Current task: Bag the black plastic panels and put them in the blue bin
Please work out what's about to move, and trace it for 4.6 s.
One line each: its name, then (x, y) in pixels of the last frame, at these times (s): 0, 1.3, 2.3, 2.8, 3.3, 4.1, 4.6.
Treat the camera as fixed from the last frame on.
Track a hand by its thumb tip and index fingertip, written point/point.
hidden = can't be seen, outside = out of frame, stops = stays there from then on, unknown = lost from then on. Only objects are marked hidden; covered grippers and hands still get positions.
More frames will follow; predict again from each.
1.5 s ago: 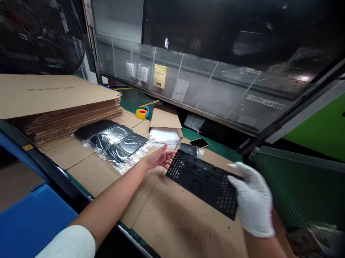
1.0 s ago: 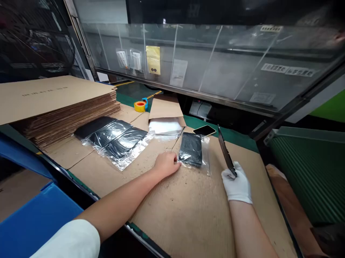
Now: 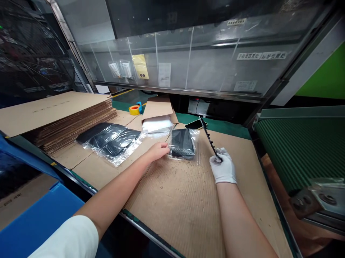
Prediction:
black perforated plastic panel: (210, 139) (220, 146) stops
black panel in clear bag: (182, 143) (174, 135) (139, 160) (141, 194) (149, 193) (157, 217) (184, 140)
left hand: (168, 150)/(166, 151) (178, 128)/(176, 128) (137, 108)/(147, 116) (135, 158)/(143, 150) (142, 167)/(147, 158) outside (170, 157)/(171, 157)
right hand: (216, 155)/(223, 150) (219, 153)/(226, 151) (172, 154)/(177, 144) (181, 165)/(181, 165) (182, 163)/(183, 162) unknown

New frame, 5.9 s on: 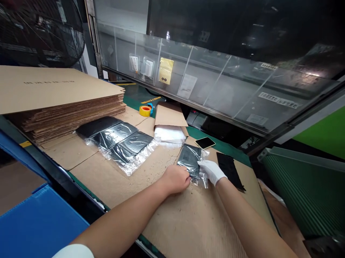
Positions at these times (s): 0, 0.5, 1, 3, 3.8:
black perforated plastic panel: (230, 171) (227, 168) (228, 173) (212, 147) (189, 149)
black panel in clear bag: (190, 160) (190, 168) stops
left hand: (189, 178)/(185, 180) (187, 184)/(183, 182) (184, 166)/(186, 167) (187, 169)/(187, 149) (171, 147)/(172, 147)
right hand: (196, 160)/(196, 163) (222, 170)/(234, 169) (230, 183)/(245, 183) (248, 150)/(242, 144) (207, 158)/(206, 156)

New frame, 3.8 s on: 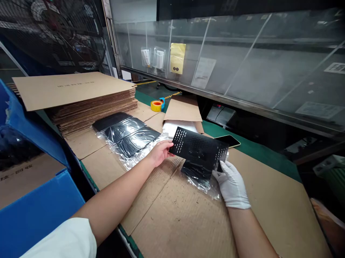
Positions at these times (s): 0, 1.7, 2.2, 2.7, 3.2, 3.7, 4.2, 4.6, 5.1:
black perforated plastic panel: (198, 148) (173, 151) (179, 152) (184, 153) (199, 147) (232, 142) (230, 142) stops
left hand: (174, 145)/(175, 144) (196, 168)/(187, 144) unknown

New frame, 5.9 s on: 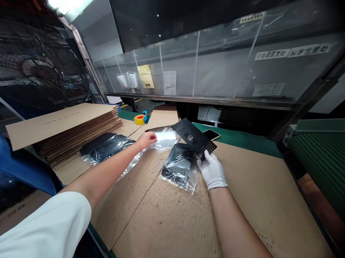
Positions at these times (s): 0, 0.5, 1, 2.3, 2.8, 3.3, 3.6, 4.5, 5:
black perforated plastic panel: (194, 138) (193, 139) hidden (170, 147) (166, 146) (169, 142) (171, 140) (171, 142) (156, 147)
clear plastic bag: hidden (164, 142) (162, 144) (157, 142) (154, 144) (160, 140) (169, 140) (170, 147) (161, 143)
left hand: (156, 140)/(155, 140) (154, 143)/(159, 142) (154, 144)/(159, 143) (148, 145)/(155, 138) (157, 149)/(163, 144) (162, 161)/(168, 152) (153, 139)/(157, 142) (144, 123)/(149, 132) (154, 118)/(163, 123)

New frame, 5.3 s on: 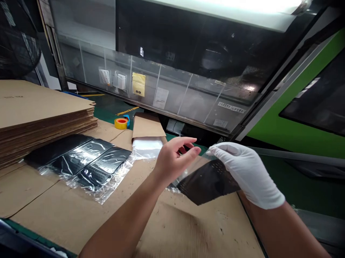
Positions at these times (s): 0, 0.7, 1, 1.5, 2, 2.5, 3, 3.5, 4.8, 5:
black perforated plastic panel: (208, 181) (182, 181) (187, 183) (190, 180) (192, 178) stops
clear plastic bag: (206, 178) (185, 177) (189, 178) (192, 179) (195, 179) stops
small trimming blade: (186, 148) (179, 143) (175, 140) (170, 137) (167, 134) (161, 132) hidden hidden (193, 155) (192, 151)
left hand: (200, 148)/(199, 143) (198, 158)/(194, 159) (194, 154)/(193, 154) (170, 133)/(171, 135) (166, 130)/(166, 132) (162, 126)/(162, 128) (168, 128)/(164, 131) (202, 158)/(205, 153) (191, 153)/(192, 154) (194, 153)/(191, 148)
right hand: (211, 148)/(210, 151) (205, 158)/(206, 138) (205, 161)/(210, 170) unknown

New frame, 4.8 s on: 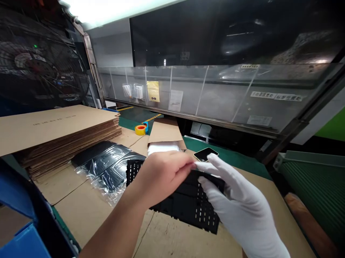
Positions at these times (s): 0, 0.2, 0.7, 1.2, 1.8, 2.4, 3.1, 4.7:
black perforated plastic panel: (175, 196) (175, 194) (169, 207) (168, 210) (166, 206) (169, 205) stops
small trimming blade: (196, 166) (195, 160) (198, 183) (193, 188) (193, 191) (194, 188) stops
left hand: (192, 163)/(197, 164) (195, 164)/(195, 156) (189, 189)/(188, 191) (189, 194)/(184, 196) (187, 191)/(177, 196) (188, 189)/(180, 195) (188, 191)/(178, 195) (191, 193)/(184, 190)
right hand: (205, 178)/(202, 156) (205, 179)/(210, 155) (202, 194)/(196, 173) (203, 199)/(194, 182) (195, 197)/(203, 199) (199, 194)/(197, 196) (198, 195)/(208, 200) (203, 194)/(200, 184)

